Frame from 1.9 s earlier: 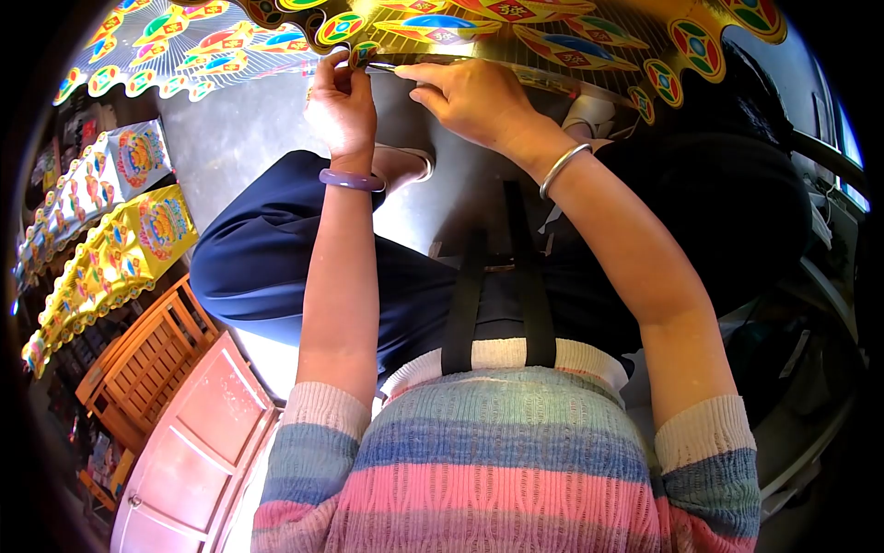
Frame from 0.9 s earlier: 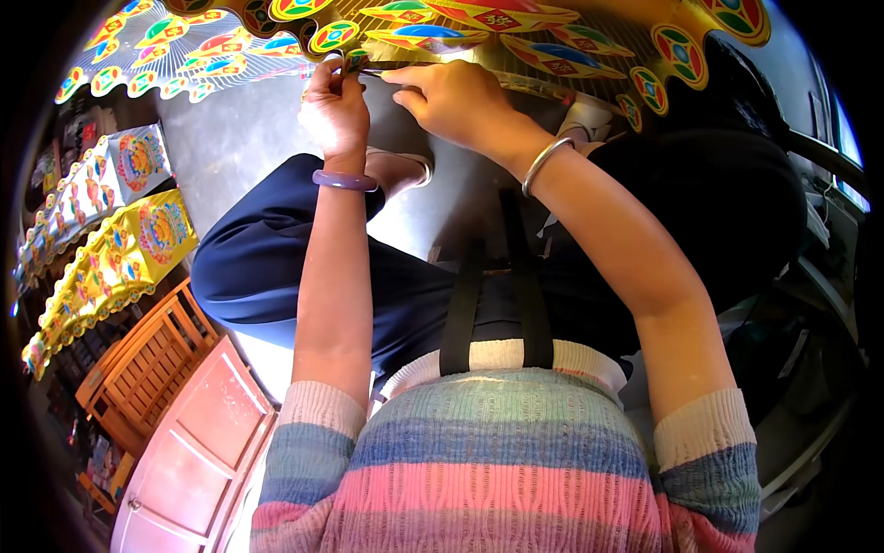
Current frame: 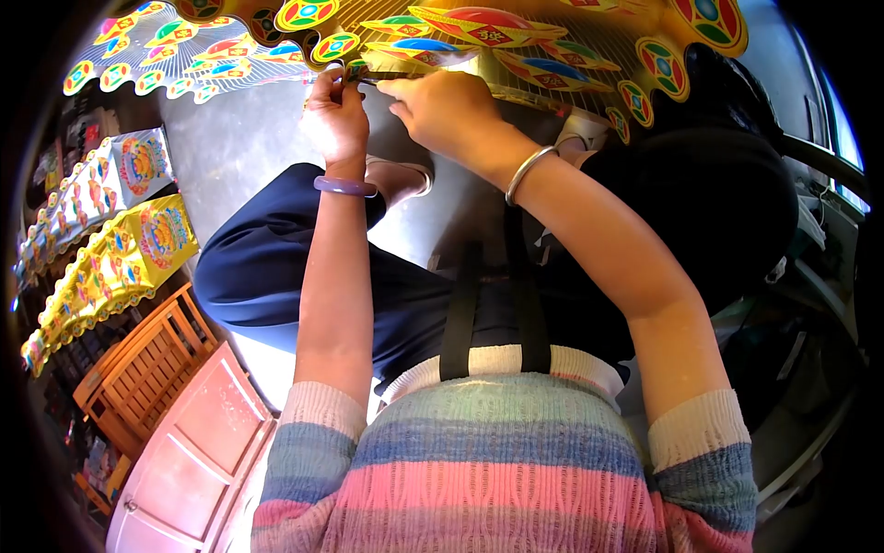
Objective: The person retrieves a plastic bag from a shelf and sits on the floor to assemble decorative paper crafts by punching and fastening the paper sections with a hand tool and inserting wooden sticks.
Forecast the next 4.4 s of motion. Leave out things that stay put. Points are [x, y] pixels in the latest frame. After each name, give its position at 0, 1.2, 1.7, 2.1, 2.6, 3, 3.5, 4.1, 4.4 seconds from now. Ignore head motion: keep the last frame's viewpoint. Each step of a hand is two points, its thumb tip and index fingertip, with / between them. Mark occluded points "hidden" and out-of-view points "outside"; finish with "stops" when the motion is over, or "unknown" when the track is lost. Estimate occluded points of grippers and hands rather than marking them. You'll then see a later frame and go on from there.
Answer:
awl with wooden handle: [376, 83] [455, 74] [462, 91] [436, 88] [434, 91] [480, 113] [537, 142] [574, 149] [583, 144]
left hand: [353, 81]/[343, 73] [419, 75]/[417, 67] [425, 91]/[421, 80] [413, 92]/[405, 80] [411, 85]/[404, 79] [438, 107]/[429, 100] [528, 159]/[531, 151] [572, 157]/[565, 142] [580, 156]/[575, 147]
right hand: [399, 106]/[389, 87] [464, 93]/[454, 78] [463, 108]/[453, 93] [450, 107]/[441, 92] [452, 108]/[445, 91] [488, 141]/[488, 121] [596, 152]/[608, 145] [626, 123]/[631, 123] [626, 124]/[631, 124]

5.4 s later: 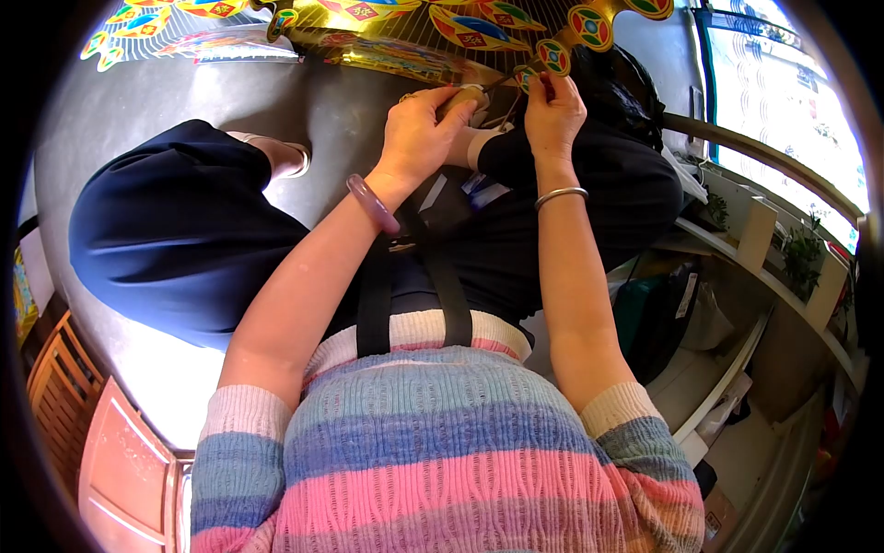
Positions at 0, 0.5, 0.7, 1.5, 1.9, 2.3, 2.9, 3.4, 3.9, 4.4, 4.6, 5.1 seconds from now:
left hand: [472, 104]/[460, 89] [473, 104]/[461, 89] [475, 104]/[463, 90] [482, 98]/[471, 86] [482, 96]/[468, 83] [489, 95]/[475, 84] [479, 105]/[466, 92] [485, 105]/[472, 95] [487, 106]/[471, 93] [489, 104]/[472, 84] [489, 103]/[473, 88] [487, 100]/[479, 96]

